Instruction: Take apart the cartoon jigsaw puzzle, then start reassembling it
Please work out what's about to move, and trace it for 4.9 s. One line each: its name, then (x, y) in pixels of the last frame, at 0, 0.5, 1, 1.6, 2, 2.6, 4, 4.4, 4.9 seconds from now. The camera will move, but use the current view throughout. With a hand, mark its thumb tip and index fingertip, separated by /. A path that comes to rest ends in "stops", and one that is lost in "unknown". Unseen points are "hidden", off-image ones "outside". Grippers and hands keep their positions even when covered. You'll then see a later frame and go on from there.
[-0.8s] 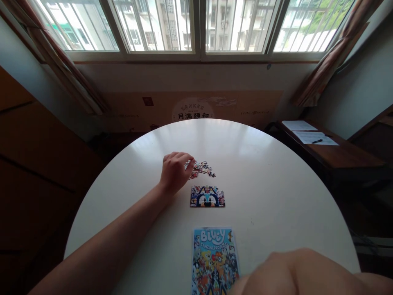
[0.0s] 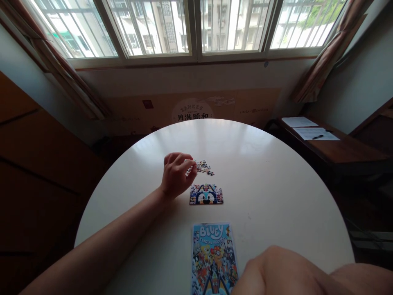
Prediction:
left hand: (195, 166)/(194, 169) (192, 181)/(191, 185) (193, 186)/(191, 191) (193, 188)/(195, 190) (193, 190)/(194, 190) (195, 193)/(194, 191) (194, 190)/(200, 187) stops

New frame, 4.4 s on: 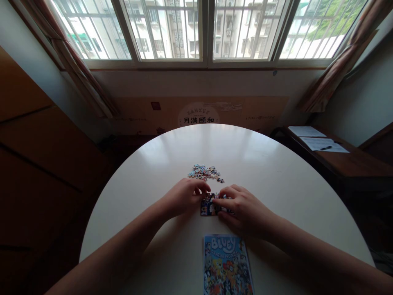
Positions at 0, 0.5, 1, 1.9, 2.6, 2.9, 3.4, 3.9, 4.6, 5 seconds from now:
small jigsaw piece: (204, 194) (203, 193) (201, 187) (210, 195) (211, 196) (212, 195) (213, 197) (211, 196) hidden hidden
left hand: (204, 195)/(210, 196) (204, 193)/(211, 195) (200, 185)/(204, 185) (208, 193)/(209, 195) (208, 195)/(210, 196) (208, 196)/(211, 198) (209, 197)/(215, 196) (208, 195)/(213, 196) (196, 175)/(199, 171) (206, 186)/(208, 187)

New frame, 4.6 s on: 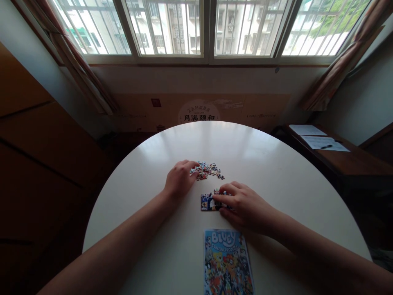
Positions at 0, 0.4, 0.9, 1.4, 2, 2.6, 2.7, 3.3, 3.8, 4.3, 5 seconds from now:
small jigsaw piece: hidden hidden hidden (216, 192) (216, 191) (216, 188) (214, 187) (193, 168) hidden hidden hidden
small dark jigsaw piece: hidden hidden hidden hidden (221, 191) (222, 191) (221, 190) (221, 186) (222, 188) (190, 165) hidden
left hand: (196, 172)/(199, 167) (207, 183)/(209, 183) (213, 194)/(213, 194) (212, 193)/(212, 193) (214, 192)/(214, 193) (217, 190)/(219, 186) (214, 187)/(217, 184) (192, 169)/(195, 166) (219, 191)/(219, 191) (190, 164)/(190, 167) (204, 189)/(204, 190)
right hand: (221, 210)/(213, 202) (221, 208)/(213, 205) (227, 195)/(224, 189) (225, 199)/(221, 193) (227, 192)/(225, 193) (227, 193)/(224, 193) (227, 192)/(224, 191) (227, 186)/(227, 188) (225, 189)/(225, 190) (230, 188)/(224, 187) (231, 186)/(225, 184)

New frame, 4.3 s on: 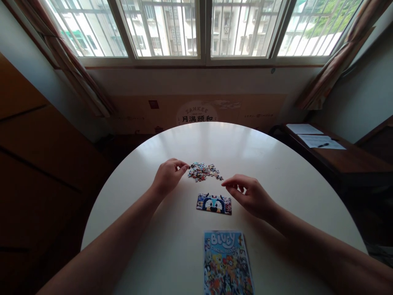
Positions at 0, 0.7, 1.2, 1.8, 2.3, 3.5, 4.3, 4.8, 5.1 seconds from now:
left hand: (188, 166)/(189, 168) (203, 191)/(203, 192) (200, 200)/(200, 201) (202, 192)/(203, 192) (195, 169)/(197, 167) (206, 199)/(208, 196) (207, 196)/(212, 196) stops
right hand: (228, 188)/(222, 188) (230, 187)/(223, 185) (223, 210)/(216, 209) (218, 215)/(210, 210) (218, 214)/(209, 209) (222, 219)/(213, 211) (223, 218)/(213, 211) (227, 221)/(216, 214) (226, 221)/(216, 213)

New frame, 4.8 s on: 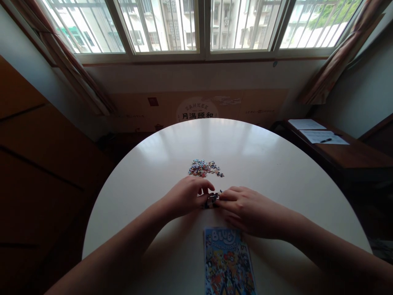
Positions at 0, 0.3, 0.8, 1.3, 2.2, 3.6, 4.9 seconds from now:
partly assembled cartoon jigsaw section: (214, 200) (214, 200) (214, 200) (214, 200) (214, 200) (222, 188) (225, 185)
small jigsaw piece: (209, 195) (210, 193) (213, 194) (213, 194) (215, 193) (217, 183) (218, 186)
left hand: (207, 195)/(214, 194) (207, 193)/(213, 194) (209, 193)/(214, 194) (210, 194)/(215, 195) (212, 193)/(214, 195) (219, 184)/(217, 185) (220, 191)/(220, 176)
right hand: (228, 217)/(217, 210) (226, 218)/(217, 210) (226, 218)/(215, 210) (226, 218)/(215, 211) (225, 217)/(216, 213) (221, 188)/(219, 192) (225, 184)/(220, 186)

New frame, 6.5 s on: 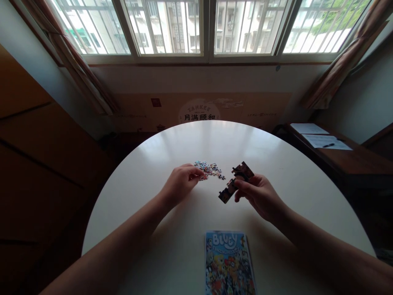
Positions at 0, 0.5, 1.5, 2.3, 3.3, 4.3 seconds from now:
partly assembled cartoon jigsaw section: (236, 183) (232, 185) (230, 187) (226, 194) (231, 202) (228, 202)
small greenish jigsaw piece: hidden hidden (212, 184) (218, 179) (222, 185) (222, 186)
left hand: (201, 178)/(204, 178) (197, 170)/(201, 169) (211, 186)/(210, 189) (216, 179)/(215, 184) (223, 185)/(216, 194) (224, 184)/(216, 191)
right hand: (236, 184)/(233, 186) (231, 187)/(228, 188) (228, 188)/(224, 188) (225, 194)/(224, 197) (224, 183)/(221, 191) (226, 183)/(219, 190)

